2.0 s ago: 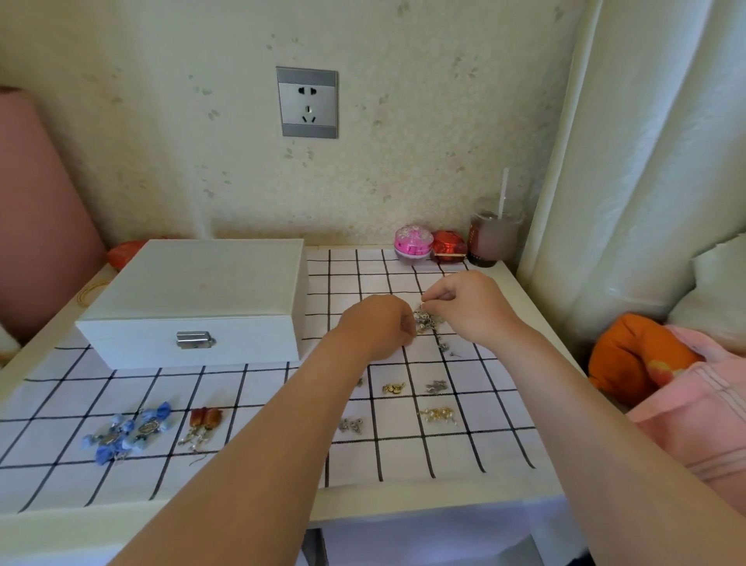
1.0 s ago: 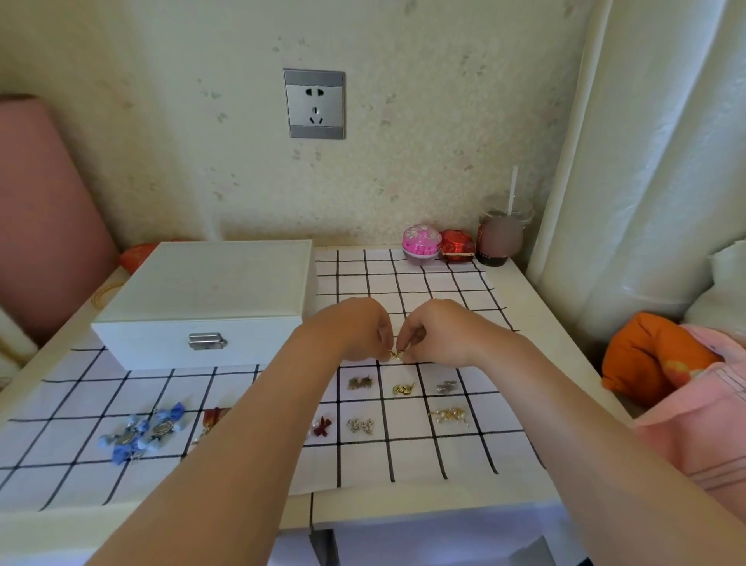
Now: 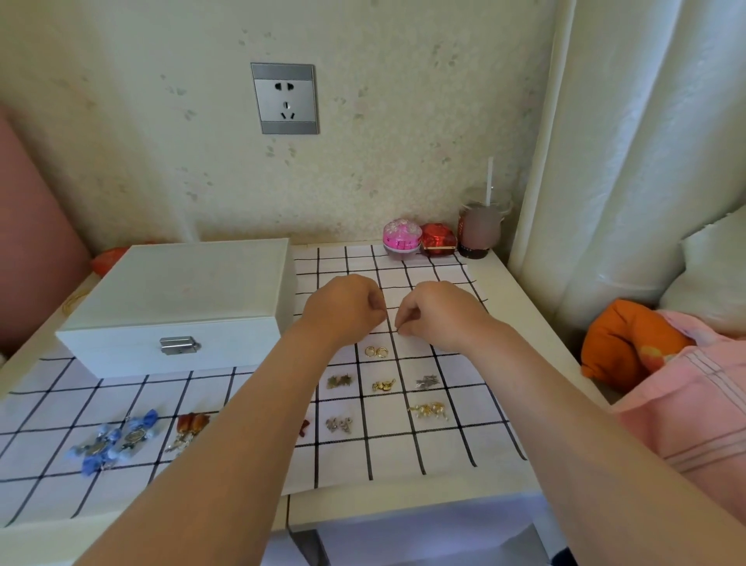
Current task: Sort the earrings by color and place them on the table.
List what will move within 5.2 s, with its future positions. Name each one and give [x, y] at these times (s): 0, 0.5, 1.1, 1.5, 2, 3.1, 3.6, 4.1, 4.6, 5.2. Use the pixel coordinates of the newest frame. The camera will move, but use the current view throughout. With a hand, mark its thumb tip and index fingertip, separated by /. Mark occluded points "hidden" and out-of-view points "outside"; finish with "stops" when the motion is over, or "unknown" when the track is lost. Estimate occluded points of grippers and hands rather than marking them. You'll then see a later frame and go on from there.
small square stud earring: hidden [383, 310] [393, 395] [377, 397] [382, 406] [378, 415] stops
small square stud earring: hidden [415, 312] [400, 399] [390, 410] stops
left hand: [383, 311]/[383, 312] [401, 323]/[398, 322] [393, 425]/[388, 406] [380, 427]/[376, 399] [381, 414]/[376, 406] [402, 301]/[409, 286] [401, 282]/[404, 283] [377, 310]/[385, 313] [355, 318]/[365, 308] [391, 315]/[401, 304]
right hand: [400, 327]/[394, 326] [421, 321]/[415, 317] [404, 400]/[396, 403] [397, 403]/[383, 393] [393, 409]/[384, 408] [428, 296]/[427, 303] [416, 274]/[414, 275] [431, 309]/[429, 311] [399, 301]/[397, 300] [424, 340]/[411, 334]

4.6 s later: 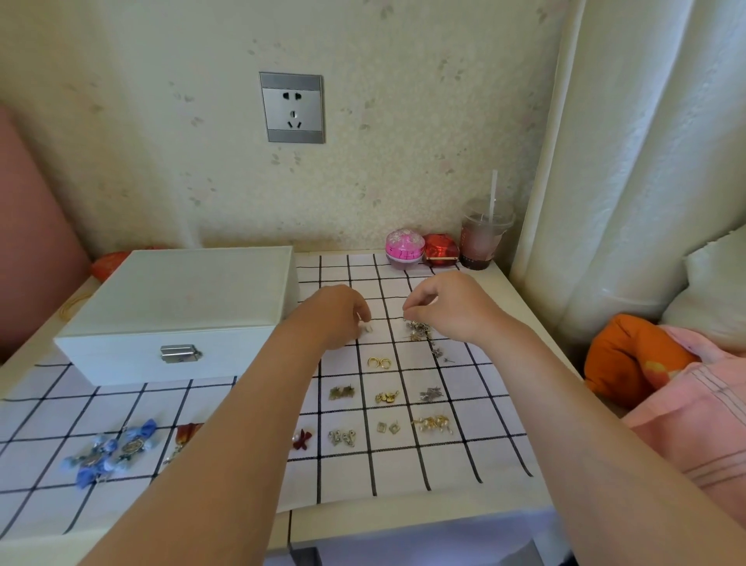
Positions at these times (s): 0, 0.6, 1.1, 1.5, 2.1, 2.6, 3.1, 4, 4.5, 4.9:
left hand: [358, 328]/[368, 318] [395, 325]/[405, 315] [419, 320]/[423, 321] [423, 308]/[426, 293] [402, 303]/[404, 302] [371, 304]/[375, 306] [342, 311]/[358, 313] [399, 283]/[403, 273] [366, 325]/[363, 326] [361, 338]/[360, 334]
right hand: [403, 312]/[401, 311] [427, 351]/[415, 345] [445, 327]/[437, 319] [429, 299]/[429, 305] [436, 346]/[439, 347] [445, 326]/[437, 323] [427, 296]/[407, 294] [405, 279]/[400, 277] [401, 313]/[387, 312] [373, 323]/[365, 322]

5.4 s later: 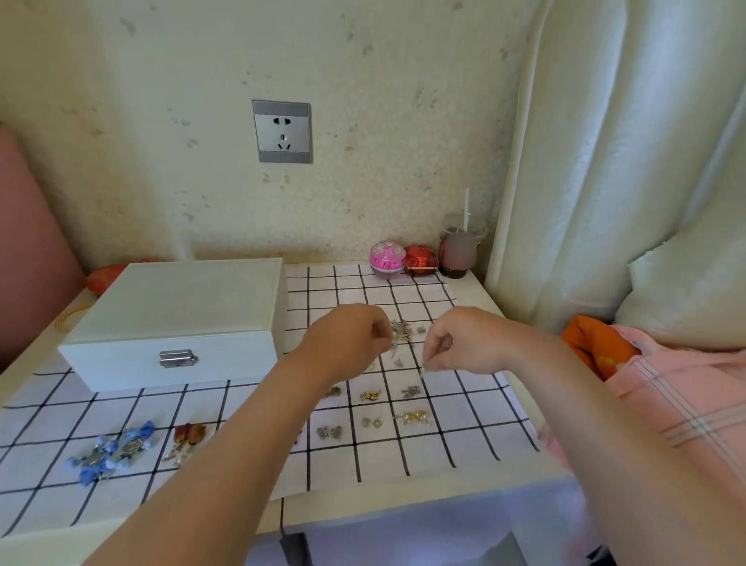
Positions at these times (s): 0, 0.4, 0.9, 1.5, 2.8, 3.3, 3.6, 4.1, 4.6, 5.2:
silver hook drop earring: [393, 348] [453, 411] stops
silver hook drop earring: [423, 369] [463, 408] stops
round pearl stud earring: hidden hidden hidden hidden hidden hidden hidden hidden [262, 413] [219, 438]
round pearl stud earring: hidden hidden hidden hidden hidden hidden hidden [361, 348] [300, 399] [252, 432]
left hand: [391, 339]/[391, 340] [452, 399]/[454, 396] [452, 353]/[440, 331] [361, 303]/[377, 302] [334, 339]/[347, 319] [342, 331]/[360, 325] [330, 328]/[350, 325] [332, 366]/[339, 360] [265, 415]/[274, 410] [227, 437]/[230, 430]
right hand: [426, 367]/[423, 364] [466, 407]/[456, 399] [434, 335]/[440, 320] [420, 299]/[412, 288] [353, 319]/[350, 321] [376, 327]/[367, 327] [368, 334]/[368, 334] [359, 343]/[358, 343] [300, 391]/[297, 394] [254, 425]/[250, 427]

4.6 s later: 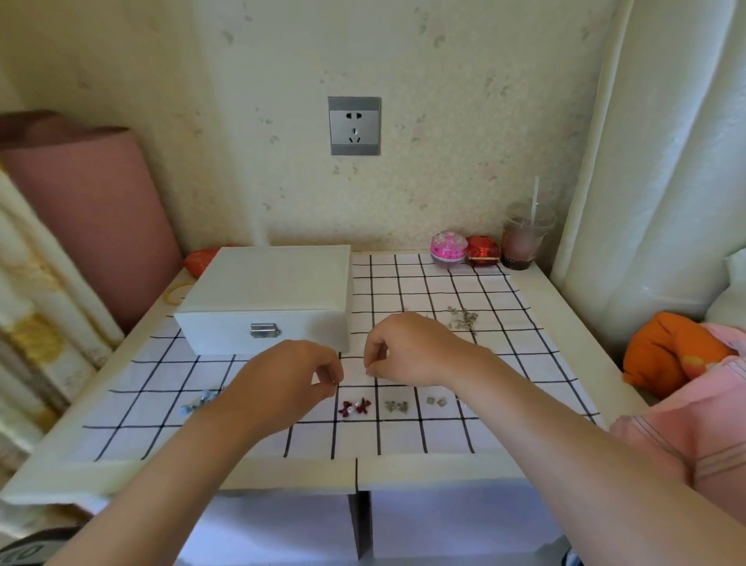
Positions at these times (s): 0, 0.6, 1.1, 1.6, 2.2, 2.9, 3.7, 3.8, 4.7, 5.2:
round pearl stud earring: [337, 383] [300, 400] [302, 406] hidden hidden hidden hidden hidden hidden hidden
round pearl stud earring: [368, 373] [328, 398] [317, 402] hidden hidden hidden hidden hidden hidden hidden
small silver stud earring: hidden hidden hidden hidden hidden hidden [415, 313] [412, 321] [400, 331] [400, 331]
left hand: [339, 385]/[347, 381] [307, 400]/[309, 395] [312, 401]/[314, 391] [327, 394]/[332, 365] [440, 312]/[445, 303] [452, 303]/[457, 287] [415, 309]/[419, 307] [411, 318]/[415, 316] [437, 273]/[439, 273] [431, 310]/[431, 307]
right hand: [369, 366]/[366, 369] [329, 393]/[326, 394] [319, 396]/[313, 391] [332, 382]/[330, 375] [482, 308]/[469, 301] [467, 300]/[466, 303] [455, 300]/[456, 306] [453, 304]/[456, 310] [442, 262]/[441, 269] [450, 311]/[450, 314]

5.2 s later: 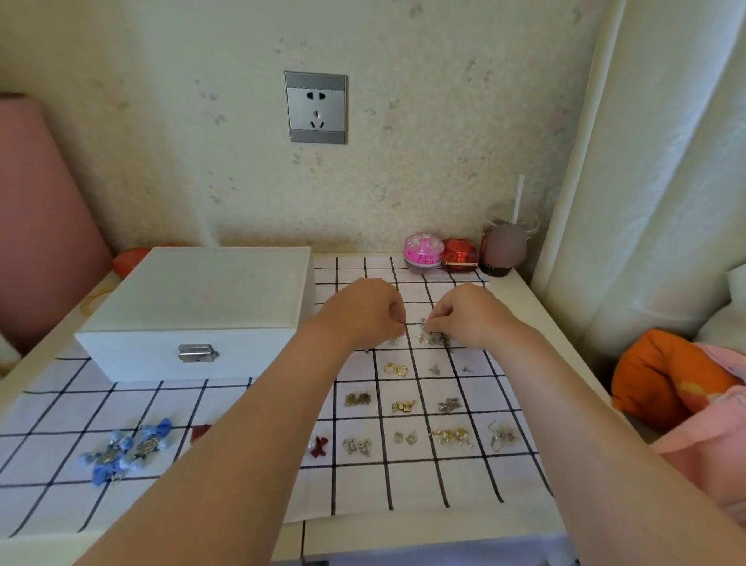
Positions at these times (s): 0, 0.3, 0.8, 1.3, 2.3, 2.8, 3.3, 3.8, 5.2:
left hand: [402, 325]/[403, 321] [398, 327]/[405, 326] [452, 296]/[449, 291] [429, 290]/[431, 284] [406, 313]/[410, 310] [417, 317]/[418, 300] [418, 303]/[414, 302] [370, 362]/[372, 359] [409, 292]/[410, 289]
right hand: [425, 324]/[425, 328] [441, 318]/[434, 315] [472, 290]/[464, 290] [452, 315]/[452, 311] [423, 309]/[415, 309] [425, 300]/[427, 290] [422, 298]/[415, 285] [429, 338]/[422, 337] [428, 329]/[420, 318]

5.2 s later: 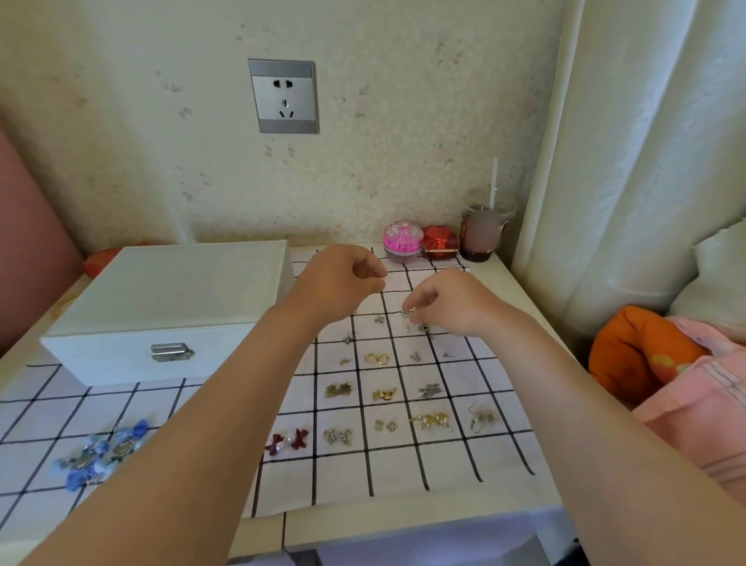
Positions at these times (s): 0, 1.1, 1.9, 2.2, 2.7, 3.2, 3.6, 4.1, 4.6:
small white pearl earring: hidden [407, 330] [283, 391] [295, 404] stops
left hand: [386, 281]/[387, 278] [370, 298]/[372, 299] [230, 349]/[232, 345] [235, 381]/[234, 372] [315, 319]/[305, 303] [348, 341]/[363, 338] [342, 346]/[351, 331] [304, 295]/[294, 264] [329, 295]/[336, 269]
right hand: [407, 316]/[400, 306] [409, 330]/[403, 327] [281, 395]/[267, 393] [291, 375]/[273, 370] [309, 321]/[304, 310] [380, 305]/[380, 304] [365, 337]/[357, 335] [355, 331]/[339, 328] [333, 293]/[333, 294]

